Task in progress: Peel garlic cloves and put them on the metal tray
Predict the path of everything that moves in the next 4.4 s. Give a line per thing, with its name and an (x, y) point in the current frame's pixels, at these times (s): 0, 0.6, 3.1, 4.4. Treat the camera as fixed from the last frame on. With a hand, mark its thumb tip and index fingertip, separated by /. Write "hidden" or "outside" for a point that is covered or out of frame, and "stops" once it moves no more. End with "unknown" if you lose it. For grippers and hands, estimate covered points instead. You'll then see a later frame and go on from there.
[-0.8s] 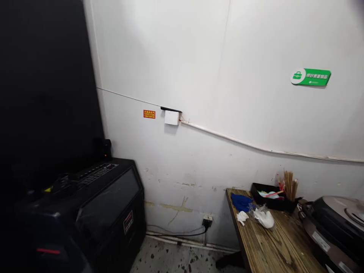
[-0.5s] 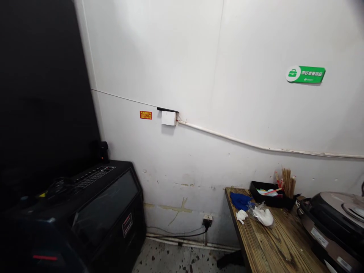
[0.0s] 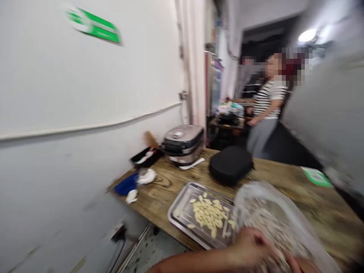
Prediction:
garlic clove: hidden (263, 247) hidden (214, 217)
left hand: (268, 238)/(267, 241) (271, 245)/(263, 247) unknown

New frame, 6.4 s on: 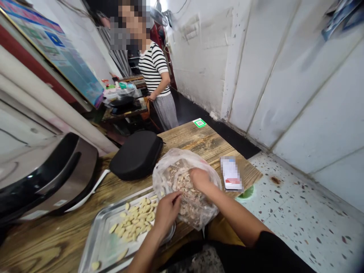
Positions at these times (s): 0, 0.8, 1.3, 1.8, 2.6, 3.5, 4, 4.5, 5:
garlic clove: hidden hidden hidden (186, 179) (187, 180) (190, 187) stops
left hand: (180, 197)/(183, 194) (192, 176)/(196, 177) (183, 176)/(186, 169) (187, 182)/(191, 182) (188, 179)/(189, 183) (191, 186)/(190, 188) (191, 186)/(192, 187) (190, 188)/(192, 191) (189, 188)/(189, 190)

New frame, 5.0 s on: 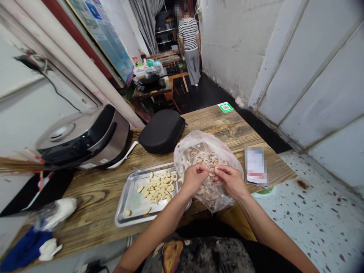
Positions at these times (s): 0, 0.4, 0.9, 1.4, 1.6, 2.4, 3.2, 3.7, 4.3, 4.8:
left hand: (208, 171)/(208, 173) (210, 169)/(213, 165) (214, 170)/(216, 169) (211, 172)/(216, 170) (210, 175)/(218, 170) (210, 168)/(210, 166) (213, 171)/(214, 172) (213, 171)/(214, 170) stops
right hand: (214, 170)/(213, 168) (215, 170)/(213, 174) (217, 174)/(211, 174) (217, 172)/(214, 172) (216, 171)/(214, 175) (216, 171)/(221, 177) (217, 174)/(213, 177) (220, 168)/(222, 175) (216, 174)/(212, 174) (218, 172)/(214, 173)

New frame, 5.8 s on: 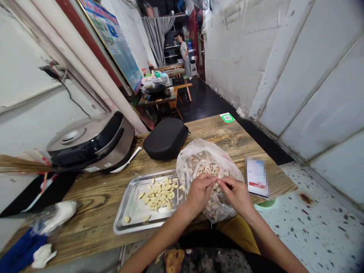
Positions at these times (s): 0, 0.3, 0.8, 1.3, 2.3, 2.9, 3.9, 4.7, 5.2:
garlic clove: (218, 180) (220, 181) (220, 182) (219, 179) (221, 182) (218, 178) (218, 178) (188, 178) (148, 196)
left hand: (215, 182)/(222, 178) (216, 184)/(225, 181) (217, 183)/(220, 179) (216, 179)/(217, 176) (219, 184)/(220, 181) (217, 179)/(219, 177) (216, 181)/(222, 177) (191, 177)/(193, 187) (149, 195)/(152, 194)
right hand: (220, 182)/(216, 183) (220, 184)/(218, 187) (221, 183)/(220, 185) (222, 178)/(223, 182) (222, 181)/(220, 185) (222, 176)/(220, 181) (220, 178)/(218, 181) (229, 177)/(225, 184) (210, 178)/(211, 179)

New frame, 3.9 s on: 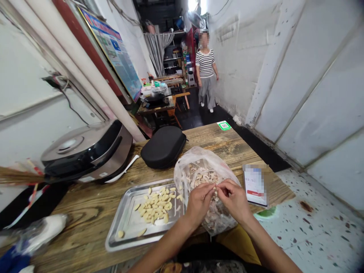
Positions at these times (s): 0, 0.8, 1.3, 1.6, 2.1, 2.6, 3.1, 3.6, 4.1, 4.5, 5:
garlic clove: (216, 187) (186, 187) (145, 206) (148, 208) hidden hidden hidden hidden hidden hidden hidden
garlic clove: hidden hidden hidden hidden hidden (198, 193) (203, 191) (209, 186) (206, 193) (205, 191) (210, 189)
left hand: (214, 190)/(219, 186) (189, 185)/(191, 197) (146, 206)/(148, 204) (147, 207)/(150, 208) (186, 207)/(195, 197) (191, 208)/(197, 211) (202, 193)/(207, 190) (208, 188)/(209, 188) (207, 194)/(208, 198) (204, 191)/(208, 194) (203, 189)/(206, 189)
right hand: (218, 187)/(216, 190) (226, 186)/(223, 193) (208, 187)/(209, 188) (201, 182)/(199, 185) (209, 185)/(212, 188) (201, 194)/(202, 197) (207, 195)/(201, 192) (212, 190)/(208, 188) (208, 195)/(207, 199) (209, 194)/(204, 197) (214, 190)/(211, 185)

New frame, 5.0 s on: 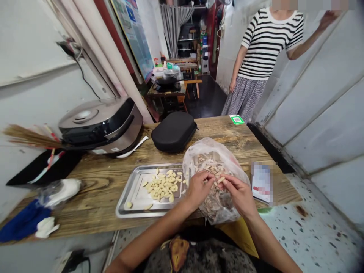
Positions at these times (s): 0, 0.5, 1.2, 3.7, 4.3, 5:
garlic clove: (220, 179) (220, 179) (217, 180) (217, 182) (214, 181) (211, 178)
left hand: (213, 178)/(215, 179) (218, 180)/(221, 181) (213, 180)/(213, 184) (214, 182)/(216, 182) (212, 178)/(211, 177) (210, 175)/(209, 174)
right hand: (224, 181)/(221, 175) (225, 185)/(218, 177) (222, 182)/(219, 173) (219, 177)/(213, 178) (218, 179)/(217, 185) (220, 181)/(222, 189)

